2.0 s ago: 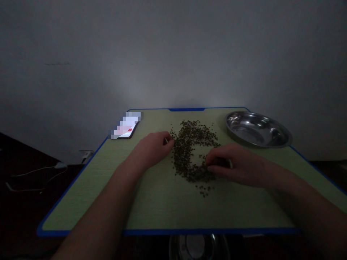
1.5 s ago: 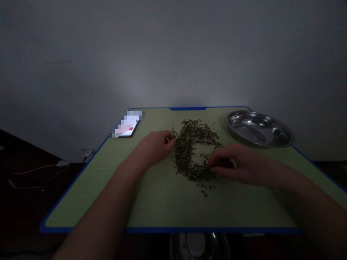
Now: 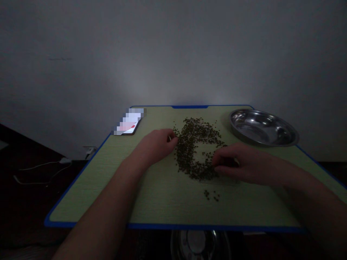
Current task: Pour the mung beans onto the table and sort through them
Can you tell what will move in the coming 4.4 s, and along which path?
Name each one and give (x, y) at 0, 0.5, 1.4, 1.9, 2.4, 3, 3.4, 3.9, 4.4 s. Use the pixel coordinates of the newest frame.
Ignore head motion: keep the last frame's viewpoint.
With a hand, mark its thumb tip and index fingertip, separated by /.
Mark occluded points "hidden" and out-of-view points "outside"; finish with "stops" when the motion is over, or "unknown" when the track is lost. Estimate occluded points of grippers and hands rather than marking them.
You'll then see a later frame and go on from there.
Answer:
clear plastic protractor: (216, 176) (214, 168) (201, 162) (196, 171) (184, 177) (201, 152) (264, 164) (255, 179) (246, 183)
pile of mung beans: (197, 147) (197, 147) (195, 142) (193, 142) (195, 141) (195, 142) (198, 143) stops
left hand: (176, 140)/(174, 144) (177, 140)/(175, 144) (176, 139)/(174, 143) (175, 138)/(173, 142) (174, 137)/(172, 141) stops
right hand: (217, 170)/(220, 174) (217, 166)/(220, 169) (202, 159)/(202, 162) (197, 165)/(197, 170) (185, 169)/(183, 172) (204, 145)/(202, 148) (261, 157)/(261, 160) (251, 167)/(252, 173) (242, 169)/(244, 177)

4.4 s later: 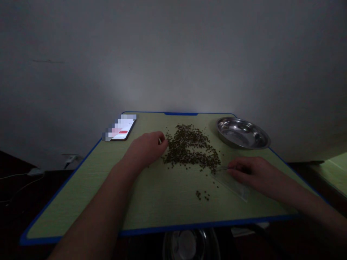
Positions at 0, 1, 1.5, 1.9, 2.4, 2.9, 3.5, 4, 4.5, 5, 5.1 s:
clear plastic protractor: (232, 183) (211, 177) (209, 187) (203, 196) (202, 206) (201, 210) (201, 213) (200, 215) (208, 136) (179, 136) (176, 137)
left hand: (167, 141)/(164, 145) (167, 142)/(164, 146) (168, 142)/(165, 147) (168, 142)/(165, 147) (169, 143)/(166, 147) (169, 143)/(167, 147) (170, 140)/(169, 144) (171, 136)/(170, 141) (156, 132)/(155, 137) (171, 139)/(171, 136) (172, 142)/(173, 137)
right hand: (228, 170)/(231, 177) (208, 166)/(210, 171) (205, 176)/(206, 181) (199, 186)/(201, 191) (196, 195)/(199, 200) (193, 201)/(195, 204) (197, 207)/(199, 210) (200, 211)/(203, 214) (211, 133)/(210, 135) (186, 137)/(178, 135) (184, 138)/(179, 136)

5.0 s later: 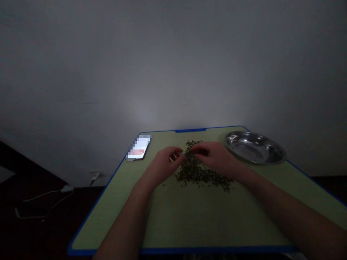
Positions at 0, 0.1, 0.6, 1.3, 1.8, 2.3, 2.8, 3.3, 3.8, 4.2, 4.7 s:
clear plastic protractor: (191, 153) (187, 154) (182, 150) (156, 171) (167, 174) (175, 184) (179, 180) (182, 188) (184, 184) (187, 184) (193, 201)
pile of mung beans: (199, 168) (199, 168) (199, 168) (199, 168) (199, 168) (199, 168) (207, 169) (208, 170) (206, 169) (206, 169) (204, 168)
left hand: (183, 157)/(183, 154) (185, 159)/(185, 154) (176, 154)/(176, 156) (156, 177)/(155, 178) (164, 178)/(164, 167) (176, 188)/(178, 176) (176, 179)/(181, 174) (178, 186)/(186, 181) (180, 183)/(187, 179) (184, 185)/(192, 180) (188, 196)/(198, 191)
right hand: (197, 154)/(190, 152) (196, 155)/(191, 153) (204, 150)/(203, 148) (212, 147)/(209, 149) (211, 148)/(209, 150) (210, 151)/(208, 153) (210, 152)/(207, 153) (210, 152)/(207, 154) stops

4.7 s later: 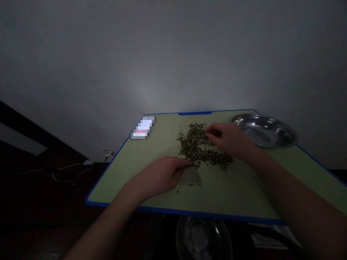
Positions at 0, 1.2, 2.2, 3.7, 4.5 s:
clear plastic protractor: (188, 176) (195, 187) (201, 174) (202, 196) (205, 201)
left hand: (183, 171)/(194, 168) (190, 182)/(194, 184) (199, 175)/(195, 179) (175, 132)/(173, 140) (176, 134)/(174, 142)
right hand: (208, 135)/(206, 137) (207, 137)/(205, 138) (208, 168)/(206, 167) (202, 190)/(204, 194) (206, 196)/(208, 201)

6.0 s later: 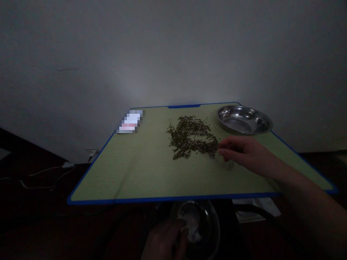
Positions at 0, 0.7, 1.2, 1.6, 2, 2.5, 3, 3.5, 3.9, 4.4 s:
clear plastic protractor: (222, 157) (222, 159) (221, 159) (225, 142) (203, 131) (193, 117) (193, 126) (193, 136) (195, 138) (199, 149)
round steel bowl: (196, 227) (199, 229) (199, 230) (195, 217) stops
left hand: (179, 230)/(187, 225) (174, 214)/(179, 201) (177, 213)/(182, 205) unknown
right hand: (218, 151)/(219, 155) (218, 153)/(219, 157) (218, 153)/(219, 156) (225, 137)/(224, 141) (207, 128)/(203, 131) (198, 116)/(195, 119) unknown

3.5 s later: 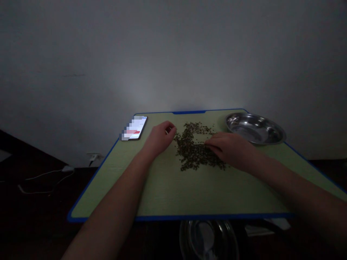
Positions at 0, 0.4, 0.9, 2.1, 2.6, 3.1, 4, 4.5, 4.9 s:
clear plastic protractor: (201, 144) (204, 148) (209, 160) (227, 176) (221, 169) (214, 168) (218, 174) (218, 182) (219, 173)
pile of mung beans: (198, 149) (199, 149) (201, 151) (204, 155) stops
left hand: (175, 129)/(175, 132) (186, 136)/(183, 144) (189, 137)/(185, 145) (192, 139)/(190, 144) (192, 140)/(191, 145) (193, 141)/(191, 145) (193, 142)/(192, 147) stops
right hand: (209, 146)/(205, 148) (214, 154)/(209, 156) (221, 166)/(213, 168) (240, 175)/(233, 177) (232, 170)/(224, 170) (222, 166)/(216, 168) (230, 172)/(222, 173) (231, 178)/(222, 178) (232, 173)/(224, 173)

